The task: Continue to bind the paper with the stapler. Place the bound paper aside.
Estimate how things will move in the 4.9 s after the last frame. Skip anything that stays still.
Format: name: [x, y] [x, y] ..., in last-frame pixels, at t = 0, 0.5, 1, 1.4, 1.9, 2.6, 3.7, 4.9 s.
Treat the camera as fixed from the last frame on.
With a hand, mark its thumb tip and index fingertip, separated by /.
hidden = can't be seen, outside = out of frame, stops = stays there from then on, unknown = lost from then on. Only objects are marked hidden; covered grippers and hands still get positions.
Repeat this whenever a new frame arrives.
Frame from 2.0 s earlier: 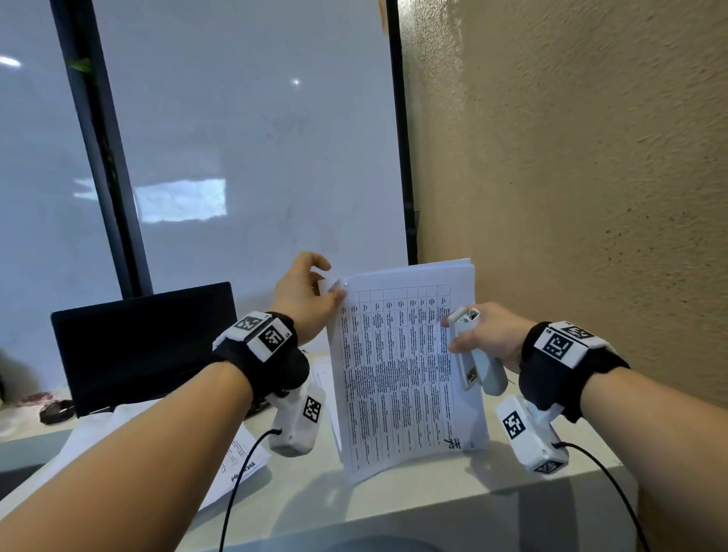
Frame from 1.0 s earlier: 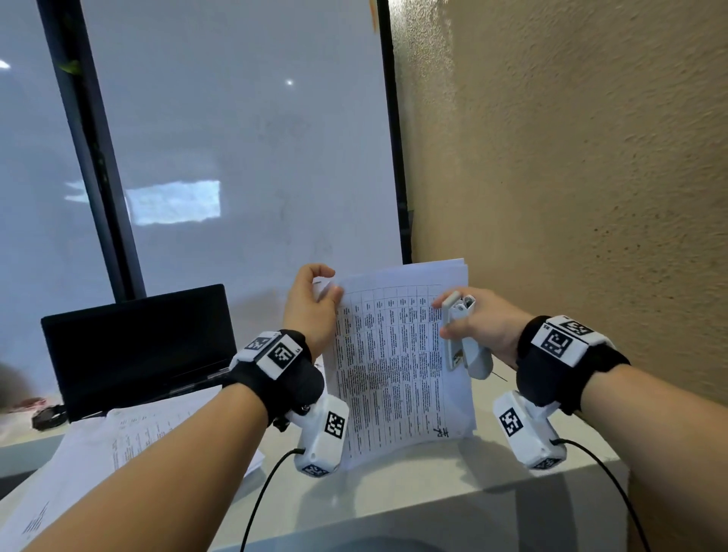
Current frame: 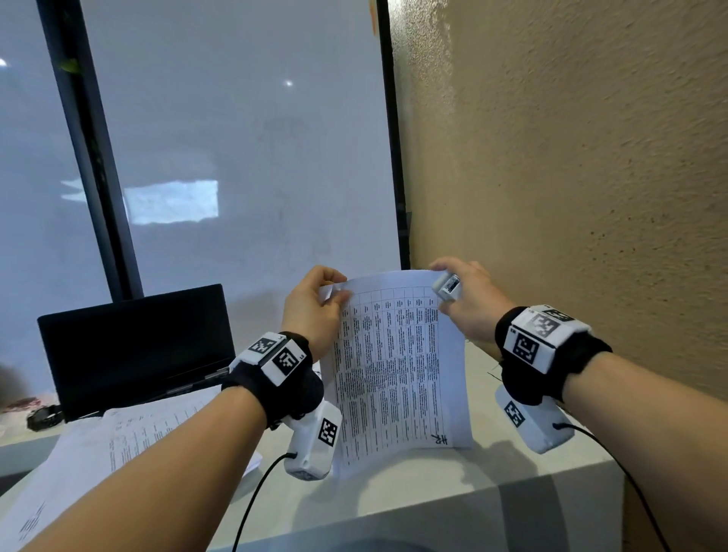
white stapler: [448, 288] [452, 284] [435, 218] [352, 245] [333, 252] [334, 276] [379, 369] [374, 368]
printed paper set with folded corner: [396, 366] [388, 366] [395, 375] [395, 385] [406, 392] [299, 377] [168, 444] [168, 444]
left hand: [345, 287]/[342, 281] [339, 306]/[329, 312] [327, 311]/[330, 310] [320, 318]/[328, 311] [325, 320]/[325, 320] [226, 367]/[225, 369] [318, 381]/[316, 367] [334, 391]/[336, 387]
right hand: [441, 303]/[428, 266] [441, 301]/[436, 274] [404, 200]/[420, 192] [325, 196]/[339, 199] [303, 197]/[326, 219] [308, 231]/[329, 243] [356, 354]/[369, 341] [351, 357]/[357, 357]

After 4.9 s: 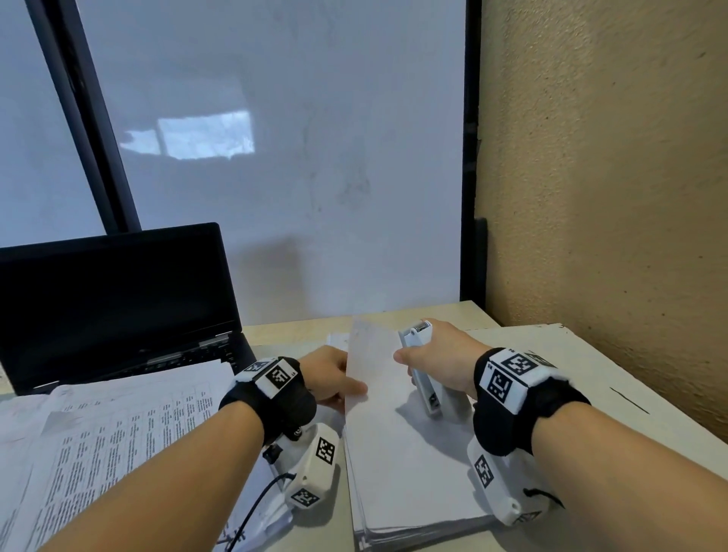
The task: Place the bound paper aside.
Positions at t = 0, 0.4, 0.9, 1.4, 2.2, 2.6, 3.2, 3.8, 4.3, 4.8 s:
white stapler: [429, 370] [439, 369] [497, 359] [505, 354] [504, 353] [502, 353] [498, 350] [480, 357] [479, 338] [500, 343]
thick set of blank and printed sheets: [415, 432] [415, 420] [424, 406] [438, 388] [441, 390] [438, 397] [431, 399] [408, 411] [389, 409] [392, 404]
printed paper set: hidden hidden hidden [355, 391] [356, 395] [355, 399] [345, 409] [294, 404] [228, 385] [211, 451]
left hand: [363, 392]/[367, 385] [361, 407]/[361, 408] [356, 404]/[356, 404] [345, 368]/[334, 337] [345, 358]/[339, 348] [348, 343]/[348, 337] [326, 338]/[323, 337] [279, 321]/[285, 327] [192, 276]/[197, 280] [171, 343]/[172, 320]
right hand: [393, 350]/[403, 348] [407, 372]/[417, 354] [473, 362]/[469, 344] [483, 358]/[494, 345] [489, 358]/[494, 346] [487, 359]/[488, 339] [481, 358]/[478, 334] [466, 365]/[462, 348] [450, 341]/[455, 325] [470, 343]/[476, 328]

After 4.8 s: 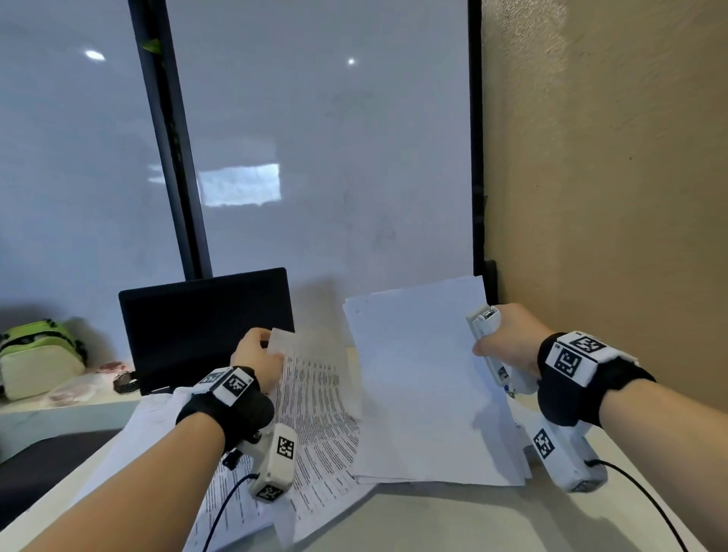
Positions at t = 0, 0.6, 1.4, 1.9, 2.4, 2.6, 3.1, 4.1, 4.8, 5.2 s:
white stapler: [497, 348] [496, 357] [470, 343] [462, 342] [456, 357] [467, 341] [500, 345] [513, 355] [512, 355] [508, 342]
thick set of blank and printed sheets: [430, 385] [429, 392] [409, 401] [400, 393] [398, 391] [440, 391] [475, 394] [473, 395] [473, 398] [456, 385]
printed paper set: [316, 415] [317, 397] [307, 367] [286, 400] [276, 439] [265, 411] stops
left hand: [278, 351]/[275, 336] [278, 336]/[275, 344] [276, 297]/[277, 291] [239, 328]/[240, 319] [269, 370]/[275, 357] [326, 383]/[335, 375] [388, 382]/[369, 356] [392, 349]/[394, 349] [397, 377]/[385, 368] [353, 341]/[355, 341]
right hand: [479, 349]/[482, 339] [476, 360]/[480, 350] [452, 349]/[442, 333] [441, 353]/[438, 337] [438, 364]/[441, 349] [473, 355]/[460, 348] [509, 356]/[498, 349] [507, 365]/[506, 356] [503, 366]/[505, 356] [500, 348]/[494, 338]

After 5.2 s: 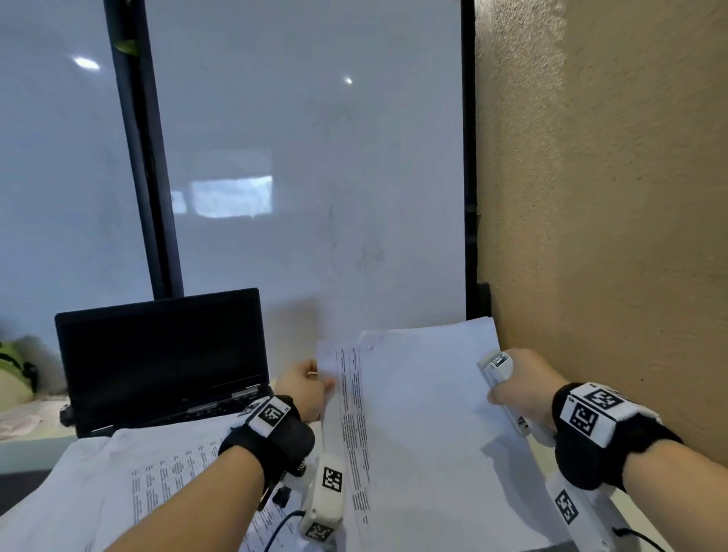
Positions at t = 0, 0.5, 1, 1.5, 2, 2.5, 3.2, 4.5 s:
white stapler: [506, 387] [544, 335] [559, 365] [598, 442] [586, 455] [569, 462] [487, 454] [471, 457]
thick set of blank and printed sheets: [444, 438] [481, 386] [402, 410] [456, 480] [420, 457] [415, 461] [370, 470] [357, 470]
left hand: [324, 379]/[327, 380] [220, 349]/[235, 339] [286, 328]/[281, 342] [346, 366]/[342, 363] [341, 392]/[297, 367] [351, 402]/[305, 404] [289, 391]/[273, 372] [279, 380]/[249, 369]
right hand: [496, 394]/[489, 381] [541, 338]/[529, 329] [521, 378]/[495, 337] [548, 409]/[557, 373] [524, 418]/[535, 368] [512, 417]/[527, 366] [430, 424]/[451, 374] [423, 426]/[439, 398]

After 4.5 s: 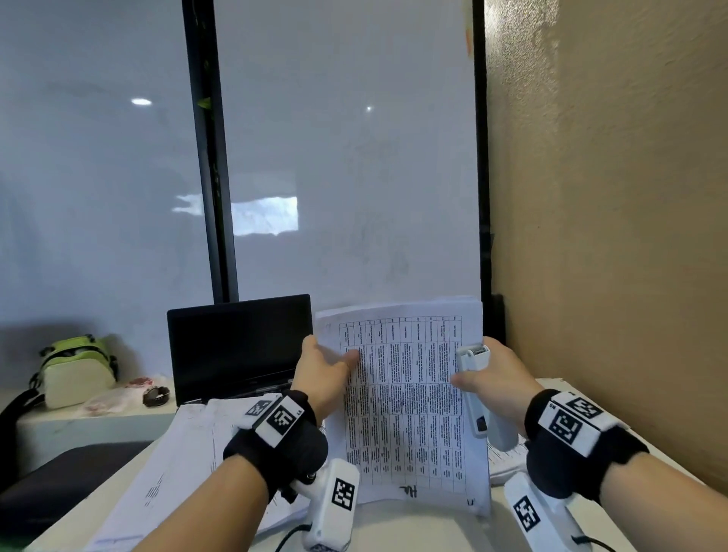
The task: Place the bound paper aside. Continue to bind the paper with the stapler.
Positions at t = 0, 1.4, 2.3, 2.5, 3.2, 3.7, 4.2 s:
white stapler: [481, 393] [481, 395] [499, 287] [439, 266] [402, 273] [403, 265] [409, 351]
thick set of blank and printed sheets: [407, 402] [411, 404] [411, 409] [422, 420] [446, 423] [430, 421] [335, 433]
left hand: [355, 346]/[333, 341] [375, 309]/[382, 309] [343, 365]/[341, 356] [360, 360]/[364, 351] [397, 342]/[388, 338] [363, 351]/[362, 347] [284, 372]/[271, 362]
right hand: [450, 374]/[460, 358] [448, 381]/[458, 362] [472, 256]/[487, 252] [422, 220]/[439, 225] [378, 218]/[395, 232] [389, 215]/[403, 227] [388, 316]/[398, 322]

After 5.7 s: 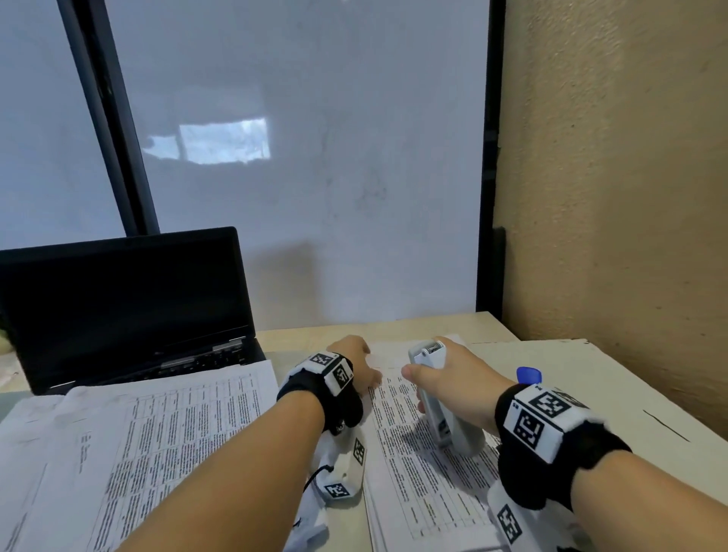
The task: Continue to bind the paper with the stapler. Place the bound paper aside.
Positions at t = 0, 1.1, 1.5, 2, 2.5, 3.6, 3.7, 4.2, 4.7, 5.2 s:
white stapler: [440, 396] [449, 400] [578, 395] [648, 485] [715, 547] [520, 17] [499, 7] [439, 117] [458, 385] [464, 387]
printed paper set with red mark: [430, 455] [433, 430] [454, 433] [511, 516] outside [523, 521] [533, 515] [402, 472] [189, 501] [148, 463]
left hand: [381, 375]/[365, 351] [378, 364]/[381, 371] [349, 338]/[363, 320] [347, 337]/[330, 321] [382, 363]/[353, 356] [382, 345]/[367, 348] [394, 346]/[381, 342] [303, 374]/[299, 379] [113, 402]/[116, 357] [373, 387]/[370, 368]
right hand: [396, 364]/[414, 356] [434, 411]/[430, 397] [566, 404]/[537, 366] [611, 519]/[554, 434] outside/[631, 499] outside outside outside/[416, 34] [405, 351]/[426, 354] [429, 365]/[443, 362]

